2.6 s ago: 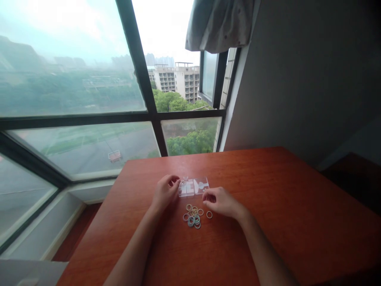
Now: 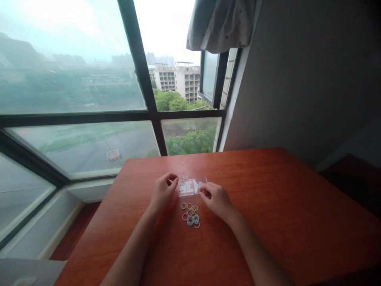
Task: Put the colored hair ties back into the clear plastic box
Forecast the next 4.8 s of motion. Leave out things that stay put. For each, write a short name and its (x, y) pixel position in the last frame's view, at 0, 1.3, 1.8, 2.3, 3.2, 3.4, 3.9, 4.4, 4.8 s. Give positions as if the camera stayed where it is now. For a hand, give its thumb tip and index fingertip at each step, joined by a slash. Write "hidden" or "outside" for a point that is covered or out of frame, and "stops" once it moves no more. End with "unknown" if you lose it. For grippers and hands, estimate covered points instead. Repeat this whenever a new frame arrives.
pale pink hair tie: (195, 208) (198, 207) (199, 196) (198, 189) (197, 190) hidden hidden hidden hidden
left hand: (178, 179)/(178, 181) (179, 182)/(181, 182) (185, 183)/(187, 184) (195, 190)/(196, 190) (192, 192)/(194, 193) (183, 183)/(184, 184) (180, 181)/(180, 182) stops
right hand: (201, 193)/(200, 194) (202, 205)/(201, 207) (201, 195)/(201, 197) (202, 191)/(203, 193) (202, 191)/(202, 193) (202, 190)/(201, 193) (202, 193)/(200, 195) (194, 211)/(193, 210) (194, 220)/(189, 217)

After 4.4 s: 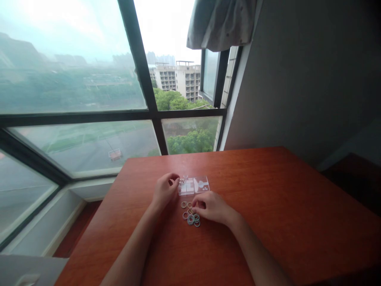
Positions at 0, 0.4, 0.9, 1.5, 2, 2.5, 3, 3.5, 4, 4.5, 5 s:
lavender hair tie: (191, 218) (191, 218) (190, 217) (196, 190) (197, 189) hidden hidden hidden hidden hidden hidden
pink hair tie: hidden hidden hidden hidden hidden (191, 212) (191, 212) (191, 212) (191, 212) (199, 192) (199, 189)
left hand: (179, 179)/(180, 180) (179, 180)/(180, 180) (179, 180)/(181, 180) (192, 188)/(194, 189) (194, 190)/(195, 191) (182, 182)/(183, 183) (183, 183)/(184, 183) (182, 182)/(183, 182) (182, 182)/(184, 182) (190, 185)/(191, 187) (194, 190)/(196, 192)
right hand: (195, 209)/(193, 209) (194, 219)/(189, 215) (196, 215)/(189, 216) (199, 191)/(199, 192) (199, 191)/(199, 191) (199, 194)/(198, 194) (197, 199)/(196, 200) (195, 210)/(192, 211) (194, 211)/(196, 212) (200, 193)/(200, 195) (201, 189)/(202, 191)

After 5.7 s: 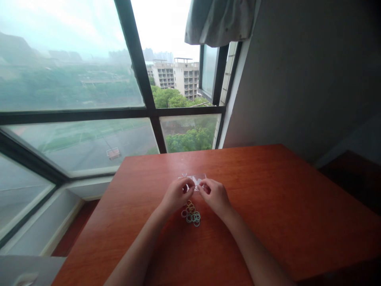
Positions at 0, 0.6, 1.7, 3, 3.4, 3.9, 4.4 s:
pink hair tie: (196, 187) (190, 181) (190, 181) hidden hidden hidden hidden
pink hair tie: hidden (188, 210) (189, 203) (189, 180) hidden hidden hidden
coral pink hair tie: (184, 214) (184, 214) (184, 214) (184, 214) (184, 214) (184, 214) (193, 191)
left hand: (192, 189)/(194, 190) (183, 179)/(183, 180) (184, 182)/(185, 183) (183, 180)/(184, 180) (184, 179)/(184, 181) (183, 181)/(184, 182) (190, 184)/(191, 184)
right hand: (200, 187)/(200, 188) (198, 190)/(199, 192) (191, 203)/(191, 204) (196, 193)/(194, 193) (186, 208)/(184, 207) (186, 212)/(187, 212) (196, 192)/(196, 194)

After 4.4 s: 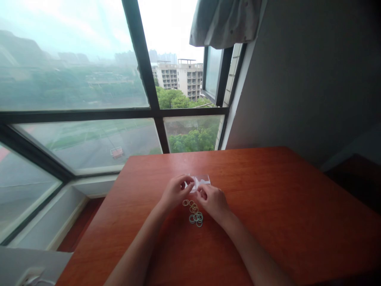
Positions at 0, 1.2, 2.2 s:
coral pink hair tie: (196, 191) (191, 182) hidden
left hand: (192, 184)/(194, 184) (185, 180)/(186, 180) (177, 179)/(178, 180)
right hand: (198, 192)/(198, 194) (198, 197)/(197, 198) (195, 207)/(192, 205)

